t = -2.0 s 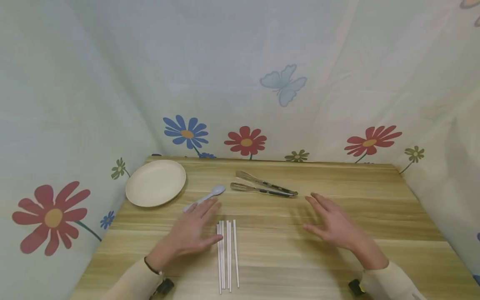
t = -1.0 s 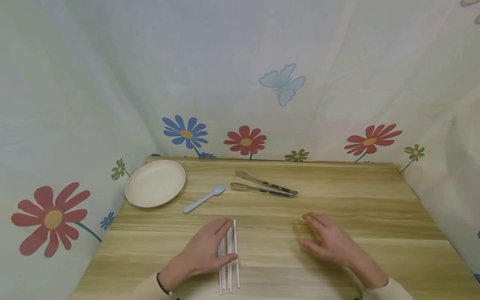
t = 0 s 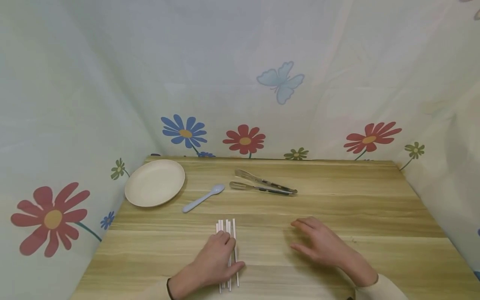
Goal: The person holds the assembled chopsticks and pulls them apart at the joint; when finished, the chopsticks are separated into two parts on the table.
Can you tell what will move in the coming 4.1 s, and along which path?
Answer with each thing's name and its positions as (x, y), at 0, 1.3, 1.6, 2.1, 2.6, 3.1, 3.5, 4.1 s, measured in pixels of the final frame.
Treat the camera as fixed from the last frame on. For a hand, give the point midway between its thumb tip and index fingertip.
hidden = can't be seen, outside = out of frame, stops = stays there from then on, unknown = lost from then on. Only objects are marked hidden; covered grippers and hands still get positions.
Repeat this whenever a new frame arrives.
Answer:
white chopstick handle half: (235, 235) (232, 232) (232, 227) (234, 228) (247, 237) (251, 238) (252, 232) (258, 221)
white chopstick tip half: (238, 272) (230, 270) hidden hidden hidden hidden (234, 237) (238, 224)
left hand: (234, 254) (228, 254) (224, 248) (225, 249) (226, 251) (226, 248) (229, 235) (235, 223)
right hand: (286, 232) (258, 229) (254, 228) (247, 226) (243, 230) (246, 234) (249, 230) (253, 219)

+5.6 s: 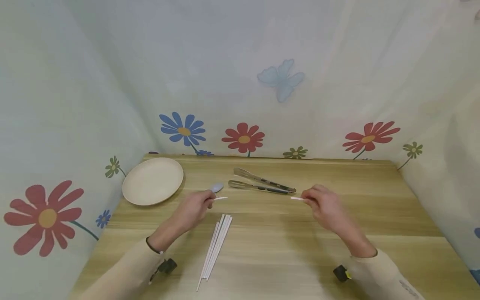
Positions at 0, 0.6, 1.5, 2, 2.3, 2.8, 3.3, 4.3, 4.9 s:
white chopstick handle half: (303, 199) (297, 206) (304, 212) (307, 215) (309, 223) (311, 234) (309, 243) (306, 254) (306, 256)
white chopstick tip half: (217, 198) (229, 203) (239, 210) (245, 213) (251, 215) (255, 221) (257, 224) (257, 229) (256, 230)
left hand: (212, 199) (223, 202) (235, 209) (240, 212) (244, 214) (250, 219) (251, 221) (250, 227) (250, 227)
right hand: (296, 197) (289, 205) (296, 210) (299, 214) (301, 221) (302, 232) (302, 241) (298, 251) (299, 254)

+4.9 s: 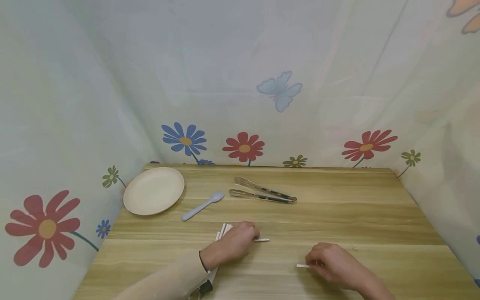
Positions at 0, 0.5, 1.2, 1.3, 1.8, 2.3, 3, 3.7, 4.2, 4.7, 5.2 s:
white chopstick handle half: (309, 266) (309, 269) (309, 274) (309, 274) (309, 277) stops
left hand: (251, 237) (249, 239) (244, 236) (241, 238) (228, 247) (220, 257) (215, 260) (215, 259) (214, 258) (213, 258) (211, 256)
right hand: (301, 264) (301, 267) (302, 270) (302, 272) (303, 274) (303, 275) (304, 277) stops

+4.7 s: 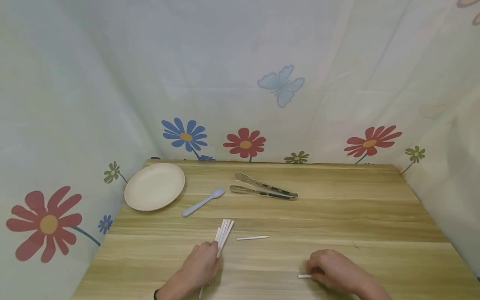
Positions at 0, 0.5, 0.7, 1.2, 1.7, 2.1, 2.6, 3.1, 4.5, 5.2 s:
white chopstick handle half: (227, 235) (227, 232) (228, 230) (234, 221) (245, 218) (257, 215) (267, 216) (266, 216) (305, 207) (294, 218)
white chopstick tip half: hidden (216, 260) (217, 256) (220, 242) (228, 231) (237, 222) (246, 217) (248, 217) (227, 206) (238, 209)
left hand: (213, 254) (212, 251) (212, 247) (216, 237) (224, 230) (231, 222) (238, 217) (241, 216) (226, 205) (233, 208)
right hand: (304, 274) (303, 275) (302, 273) (294, 249) (279, 237) (274, 226) (265, 216) (259, 216) (295, 205) (287, 216)

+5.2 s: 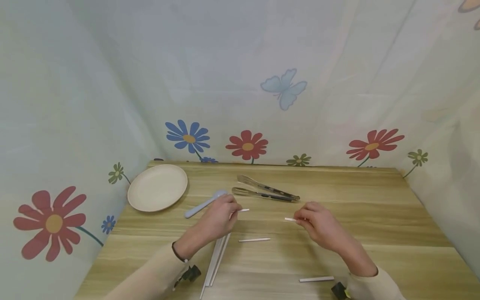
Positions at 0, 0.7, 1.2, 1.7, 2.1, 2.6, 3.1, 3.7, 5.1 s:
white chopstick handle half: (296, 220) (302, 229) (303, 236) (307, 247) (310, 252) (310, 256) (308, 261) (310, 266) (312, 271)
white chopstick tip half: (240, 211) (246, 214) (249, 217) (252, 221) (255, 224) (257, 228) (258, 230) (260, 233) (261, 238)
left hand: (235, 210) (239, 213) (244, 215) (246, 219) (248, 223) (249, 227) (250, 228) (253, 231) (253, 236)
right hand: (289, 218) (293, 228) (295, 234) (300, 245) (301, 249) (302, 253) (300, 259) (302, 263) (304, 268)

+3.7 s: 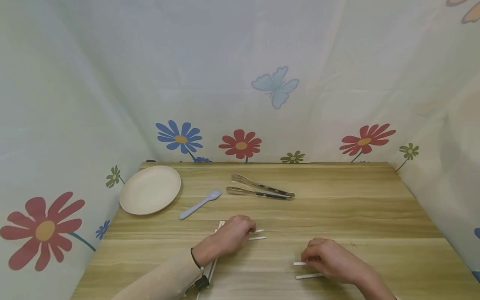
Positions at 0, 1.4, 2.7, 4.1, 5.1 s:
left hand: (248, 230) (248, 235) (250, 234) (231, 246) (217, 255)

